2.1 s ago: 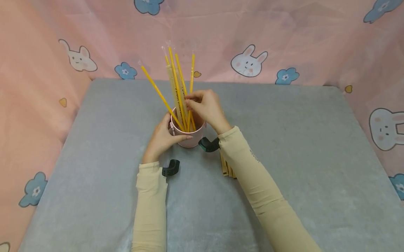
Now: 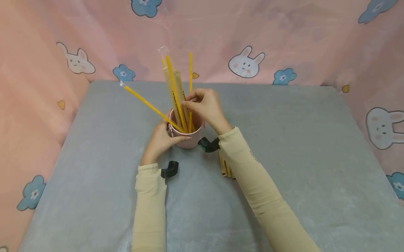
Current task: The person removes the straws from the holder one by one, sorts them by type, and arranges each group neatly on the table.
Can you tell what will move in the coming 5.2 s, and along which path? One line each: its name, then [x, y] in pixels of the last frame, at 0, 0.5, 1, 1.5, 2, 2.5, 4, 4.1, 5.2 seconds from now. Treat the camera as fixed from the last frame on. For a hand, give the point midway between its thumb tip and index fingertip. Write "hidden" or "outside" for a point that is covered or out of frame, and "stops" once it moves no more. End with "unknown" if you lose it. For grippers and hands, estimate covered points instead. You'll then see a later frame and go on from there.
brown paper-wrapped straw: [182, 102] [189, 97] [207, 90] [224, 89] [243, 90] [260, 100] [239, 138] [238, 139] [231, 144]
right hand: [190, 103] [195, 98] [214, 89] [231, 86] [252, 88] [267, 98] [243, 128] [242, 128] [234, 132]

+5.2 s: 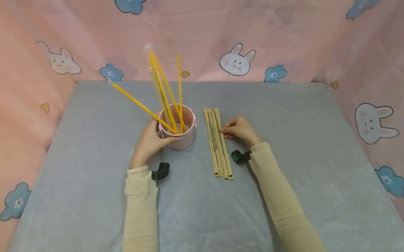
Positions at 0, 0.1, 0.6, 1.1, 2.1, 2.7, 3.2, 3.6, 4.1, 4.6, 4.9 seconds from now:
right hand: [226, 131] [226, 131] [226, 132] [226, 131] [227, 131] [230, 129] [229, 125] [219, 117] [203, 113] [187, 112] [180, 111]

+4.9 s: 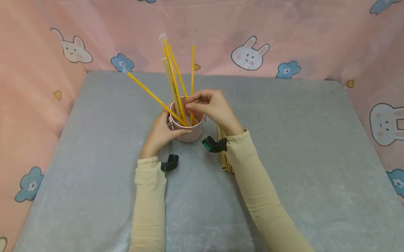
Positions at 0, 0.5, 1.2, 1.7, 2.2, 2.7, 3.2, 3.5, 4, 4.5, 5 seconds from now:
brown paper-wrapped straw: [174, 90] [174, 90] [174, 90] [171, 92] [171, 95] [177, 93] [186, 90] [191, 88] [200, 82] [223, 75] [251, 79]
right hand: [193, 105] [185, 100] [183, 98] [179, 99] [179, 104] [186, 102] [192, 98] [196, 97] [204, 88] [228, 79] [256, 80]

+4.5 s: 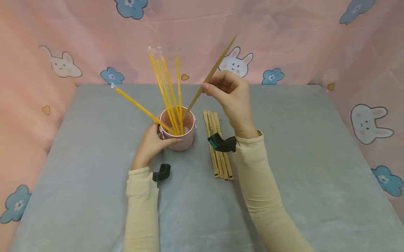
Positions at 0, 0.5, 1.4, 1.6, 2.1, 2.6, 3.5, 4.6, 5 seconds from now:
brown paper-wrapped straw: [206, 83] [231, 85] [243, 107] [242, 116] [240, 125] [238, 133] [232, 136] [227, 141] [227, 142]
right hand: [211, 86] [236, 86] [246, 114] [246, 118] [245, 125] [242, 130] [236, 133] [231, 135] [231, 137]

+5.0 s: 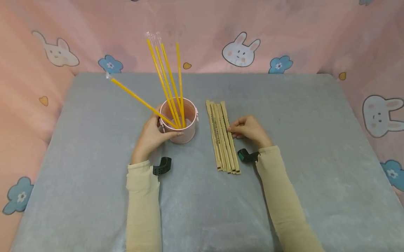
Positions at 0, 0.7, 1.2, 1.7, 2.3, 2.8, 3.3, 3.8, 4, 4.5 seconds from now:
right hand: [234, 131] [234, 130] [234, 130] [234, 130] [235, 128] [234, 123] [217, 106] [195, 94] [191, 91] [186, 91]

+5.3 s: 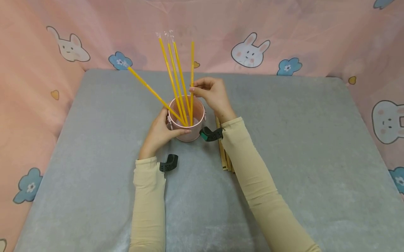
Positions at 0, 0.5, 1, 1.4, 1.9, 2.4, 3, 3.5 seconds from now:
yellow straw in clear wrapper: [193, 83] [193, 84] [194, 83] [197, 81] [203, 78] [210, 74] [223, 70] [237, 67]
right hand: [197, 89] [197, 88] [198, 88] [201, 86] [207, 82] [213, 76] [225, 70] [240, 67]

